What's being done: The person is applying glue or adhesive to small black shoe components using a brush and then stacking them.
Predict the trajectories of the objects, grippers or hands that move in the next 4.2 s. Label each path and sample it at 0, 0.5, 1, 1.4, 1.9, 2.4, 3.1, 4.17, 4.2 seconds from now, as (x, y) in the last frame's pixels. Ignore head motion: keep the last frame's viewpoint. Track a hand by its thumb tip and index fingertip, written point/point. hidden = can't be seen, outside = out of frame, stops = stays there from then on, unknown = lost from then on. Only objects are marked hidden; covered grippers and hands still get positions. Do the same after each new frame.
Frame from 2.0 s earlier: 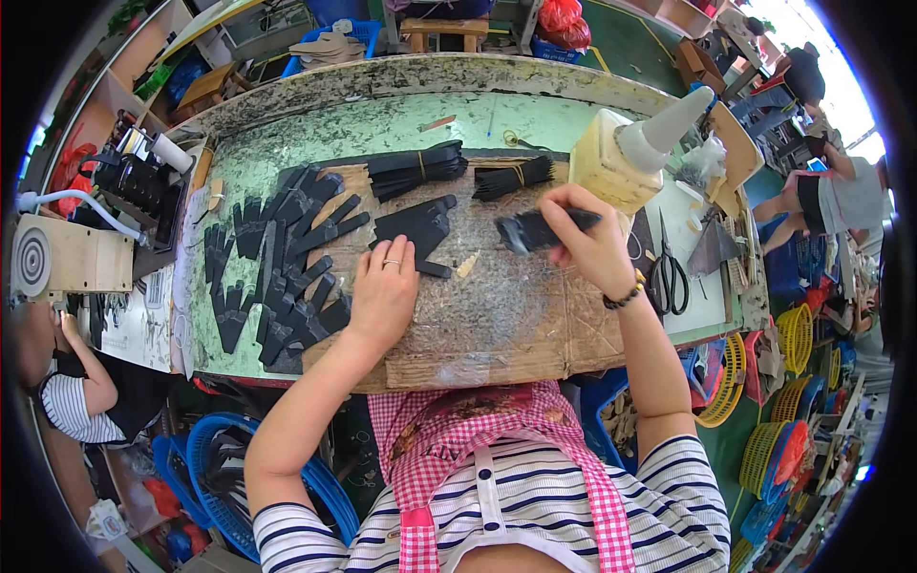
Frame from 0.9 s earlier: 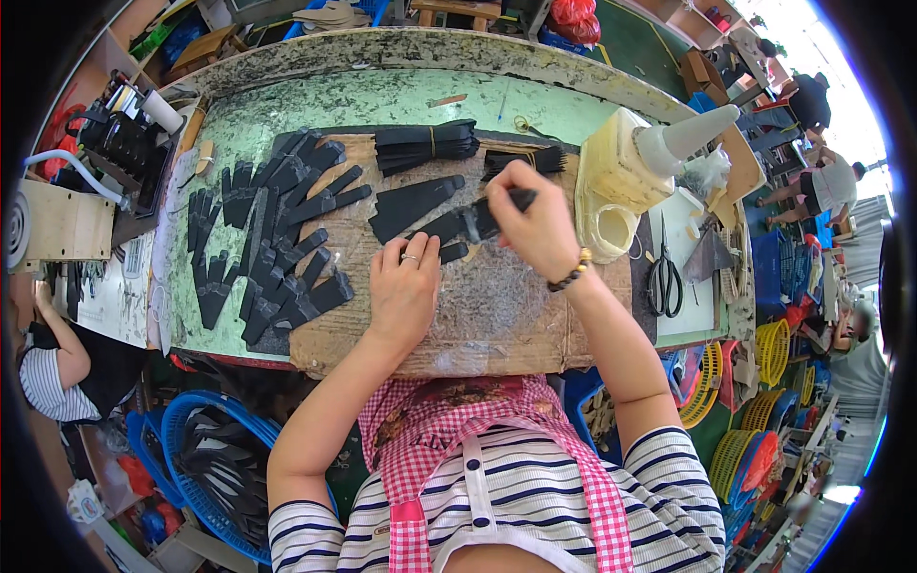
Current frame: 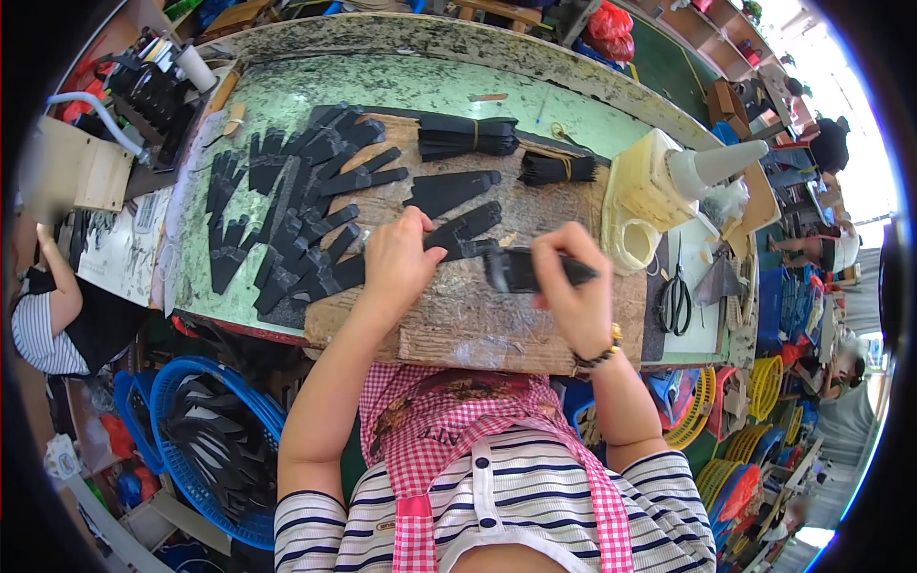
black glue brush: (537, 271) (596, 280) (621, 274) (687, 266) (655, 246) (621, 282) (511, 269) (458, 318) (466, 307)
narrow fan of black strips: (456, 235) (343, 192) (242, 228) (191, 251) stops
wide fan of black strips: (451, 191) (451, 191) (451, 191) (464, 192) (435, 267) (434, 270) stops
left hand: (439, 252)/(422, 227) (337, 220)/(316, 210) (207, 237)/(189, 246) (435, 218)/(436, 188) (413, 283)/(405, 254) (413, 309)/(427, 278) (424, 311)/(433, 285) (406, 281)/(400, 249) (407, 281)/(399, 252)
right hand: (537, 250)/(540, 256) (618, 257)/(609, 268) (639, 250)/(632, 261) (701, 243)/(694, 253) (659, 236)/(660, 235) (630, 258)/(624, 268) (507, 258)/(516, 257) (458, 301)/(467, 296) (462, 290)/(471, 286)

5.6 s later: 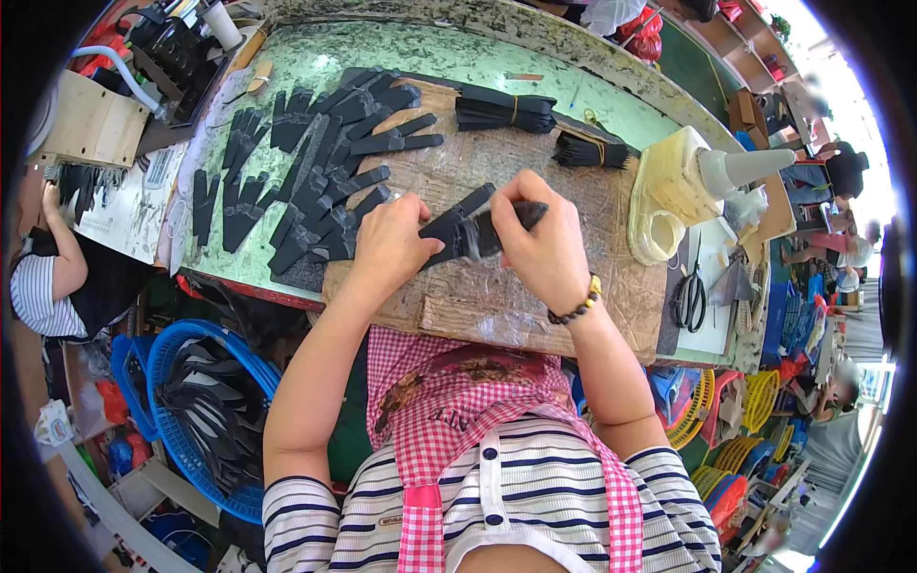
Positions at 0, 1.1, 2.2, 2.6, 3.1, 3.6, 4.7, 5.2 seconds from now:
black glue brush: (499, 228) (613, 273) (683, 222) (683, 222) (683, 222) (683, 222) (593, 256) (580, 285)
small banded bundle of black strips: (592, 152) (592, 152) (586, 168) (565, 193) (568, 203) (594, 214) (583, 165) (583, 165)
wide fan of black strips: (456, 226) hidden (245, 210) stops
left hand: (436, 245)/(420, 215) (322, 195)/(302, 180) (571, 187)/(566, 167) (582, 219)/(576, 186) (588, 210)/(585, 208) (604, 217)/(598, 206) (466, 256)/(451, 271) (435, 266)/(421, 271)
right hand: (492, 206)/(499, 211) (631, 250)/(625, 260) (590, 187)/(588, 180) (575, 210)/(577, 202) (589, 218)/(581, 219) (608, 253)/(608, 249) (602, 260)/(606, 251) (572, 272)/(571, 262)

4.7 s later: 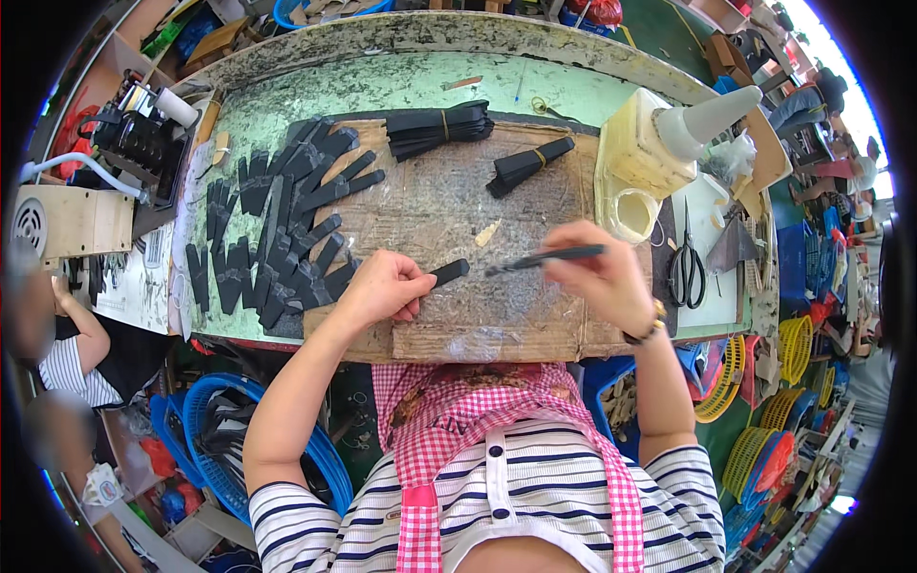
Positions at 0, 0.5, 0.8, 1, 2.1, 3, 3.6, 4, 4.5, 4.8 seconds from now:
black glue brush: (547, 259) (534, 294) (460, 276) (453, 305) (662, 201) stops
large banded bundle of black strips: (438, 129) (438, 129) (438, 129) (438, 129) (449, 127) (481, 147) (495, 149) stops
small banded bundle of black strips: (530, 166) (530, 166) (530, 166) (530, 166) (520, 145) (533, 90) stops
black strip: (441, 275) (434, 286) (425, 290) (431, 283) hidden hidden hidden hidden hidden hidden
black strip: hidden hidden hidden hidden hidden hidden (359, 278) (359, 290) (411, 291) (412, 294)
left hand: (433, 280)/(422, 296) (406, 295)/(395, 301) (402, 295)/(396, 296) (401, 295)/(394, 296) (435, 161)/(430, 113) (396, 211)/(388, 188) (348, 305)/(346, 291) (351, 277)/(350, 260) (407, 297)/(402, 273) (415, 306)/(391, 278)
right hand: (553, 264)/(558, 253) (519, 285)/(519, 273) (458, 266)/(459, 254) (448, 298)/(450, 284) (554, 159)/(536, 136) (479, 144)/(476, 133) (393, 269)/(370, 264) (373, 272)/(360, 249) (423, 288)/(412, 261) (433, 292)/(419, 275)

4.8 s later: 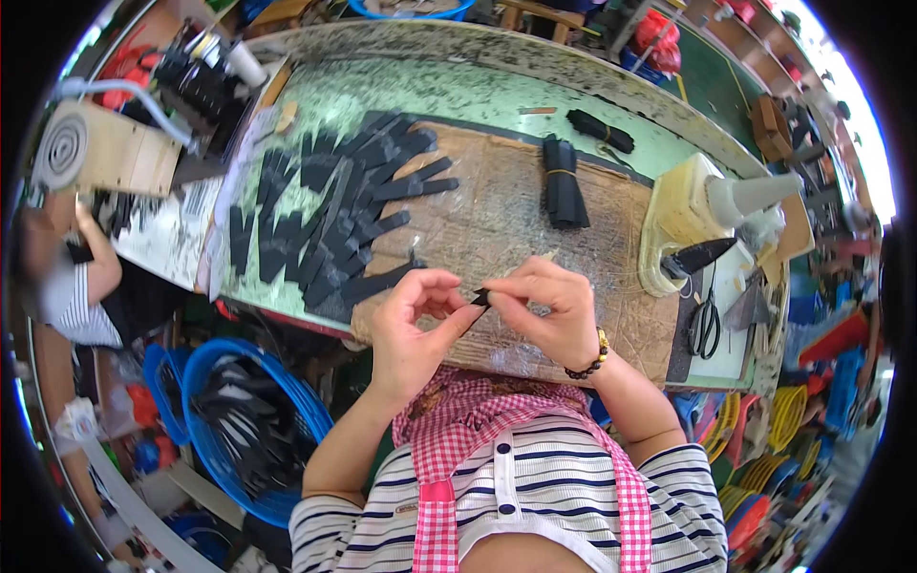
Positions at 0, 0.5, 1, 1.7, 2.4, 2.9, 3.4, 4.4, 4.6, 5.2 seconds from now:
black strip: (477, 302) (481, 315) (462, 339) (377, 272) (390, 313) (403, 326) (414, 326) (364, 291) (377, 309) (411, 326)
black strip: (383, 281) (383, 281) (383, 281) (402, 270) (444, 305) (451, 310) (450, 321) (371, 290) (386, 307) (424, 319)
black strip: hidden hidden hidden hidden (380, 282) (380, 282) (380, 282) (427, 292) (444, 309) (459, 329)
left hand: (476, 313)/(459, 283) (481, 319)/(478, 296) (457, 355)/(452, 329) (385, 277)/(377, 263) (441, 307)/(440, 289) (447, 319)/(438, 296) (451, 324)/(447, 310) (417, 291)/(419, 278) (435, 311)/(434, 289) (453, 326)/(448, 292)
right hand: (498, 304)/(490, 286) (503, 301)/(494, 286) (466, 349)/(467, 337) (444, 265)/(427, 260) (462, 301)/(454, 277) (471, 309)/(469, 297) (476, 302)/(472, 290) (462, 300)/(456, 274) (462, 301)/(450, 270) (483, 310)/(471, 292)

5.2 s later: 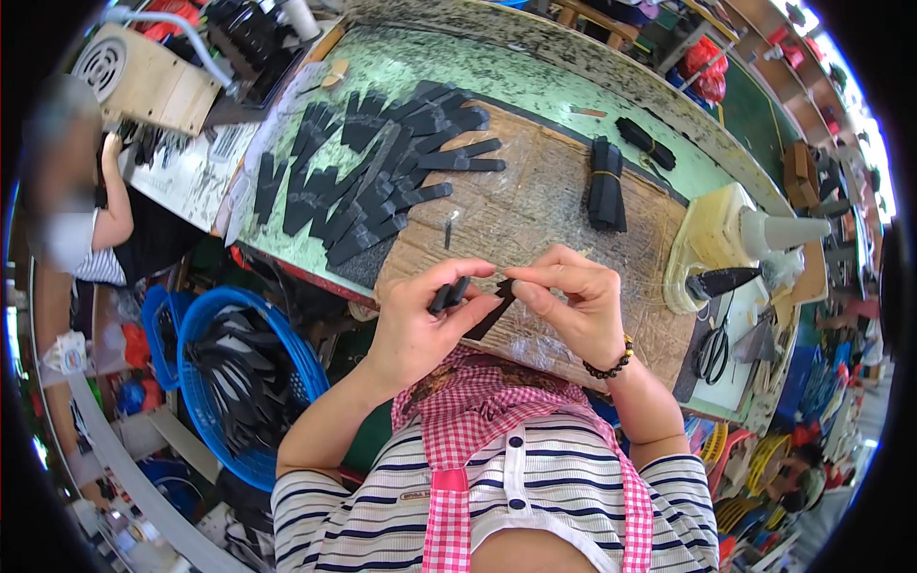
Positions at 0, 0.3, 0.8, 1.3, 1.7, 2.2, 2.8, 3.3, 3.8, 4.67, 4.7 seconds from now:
black strip: (441, 298) (447, 302) (440, 304) (441, 305) (422, 282) (400, 256) (419, 274) (435, 312) (453, 313) (470, 319) (473, 314)
black strip: (457, 292) (465, 300) (459, 301) (447, 299) (429, 279) (408, 255) (427, 277) (445, 313) (464, 313) hidden hidden
black strip: (493, 307) (491, 312) (490, 318) (472, 322) (446, 287) (417, 248) (437, 274) (458, 310) (476, 314) hidden hidden
black strip: hidden hidden hidden hidden (386, 237) (452, 250) (476, 263) (500, 289) (497, 303) (489, 313) (488, 313)
left hand: (484, 304)/(485, 269) (492, 303)/(493, 283) (491, 308)/(490, 293) (483, 353)/(484, 291) (365, 256)/(371, 229) (445, 253)/(445, 251) (468, 265)/(471, 252) (488, 304)/(489, 282) (489, 309)/(490, 274) (498, 343)/(502, 322) (493, 331)/(499, 310)
right hand: (520, 292)/(510, 272) (520, 293)/(510, 276) (513, 298)/(504, 280) (479, 321)/(491, 317) (465, 283)/(462, 259) (474, 258)/(480, 228) (514, 275)/(508, 251) (512, 298)/(511, 276) (521, 293)/(511, 281) (513, 312)/(512, 299) (523, 287)/(520, 271)

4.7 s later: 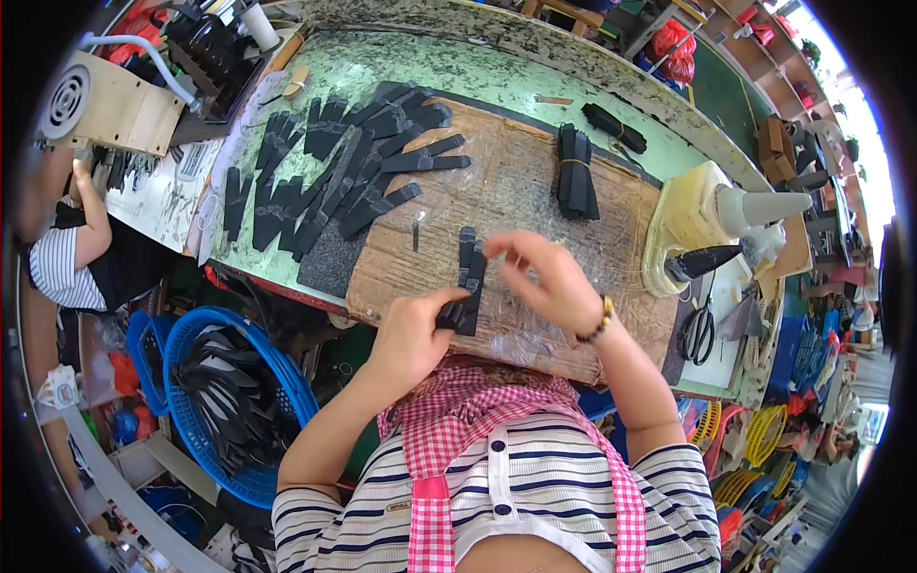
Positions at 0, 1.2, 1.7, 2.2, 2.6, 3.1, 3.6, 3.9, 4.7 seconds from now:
black strip: (449, 315) (390, 309) (405, 314) (422, 322) (447, 340) (394, 292) (394, 304) (401, 318) (418, 323)
black strip: hidden (400, 313) (414, 313) (433, 321) (418, 307) (402, 291) (403, 307) (411, 319) (430, 322)
black strip: hidden (411, 311) (422, 311) (443, 319) (426, 304) (409, 288) (413, 306) (421, 316) (441, 320)
black strip: (463, 313) (424, 299) (434, 301) (457, 312) (437, 296) (416, 279) (423, 293) (428, 306) (451, 312)
black strip: (474, 286) (460, 323) (456, 320) (453, 331) (462, 341) (419, 277) (428, 296) (436, 310) (449, 319)
black strip: (466, 258) (466, 258) (466, 258) (466, 258) (466, 258) (471, 251) (463, 292) (464, 314) (473, 321)
left hand: (470, 330)/(475, 308) (444, 311)/(444, 288) (455, 313)/(446, 279) (467, 321)/(465, 304) (486, 355)/(487, 337) (440, 282)/(440, 277) (458, 302)/(456, 291) (464, 313)/(457, 293) (473, 328)/(462, 313)
right hand: (496, 284)/(492, 268) (472, 301)/(469, 279) (487, 313)/(480, 296) (495, 310)/(484, 293) (484, 343)/(495, 327) (477, 270)/(496, 266) (478, 304)/(471, 278) (484, 308)/(476, 288) (490, 312)/(487, 295)

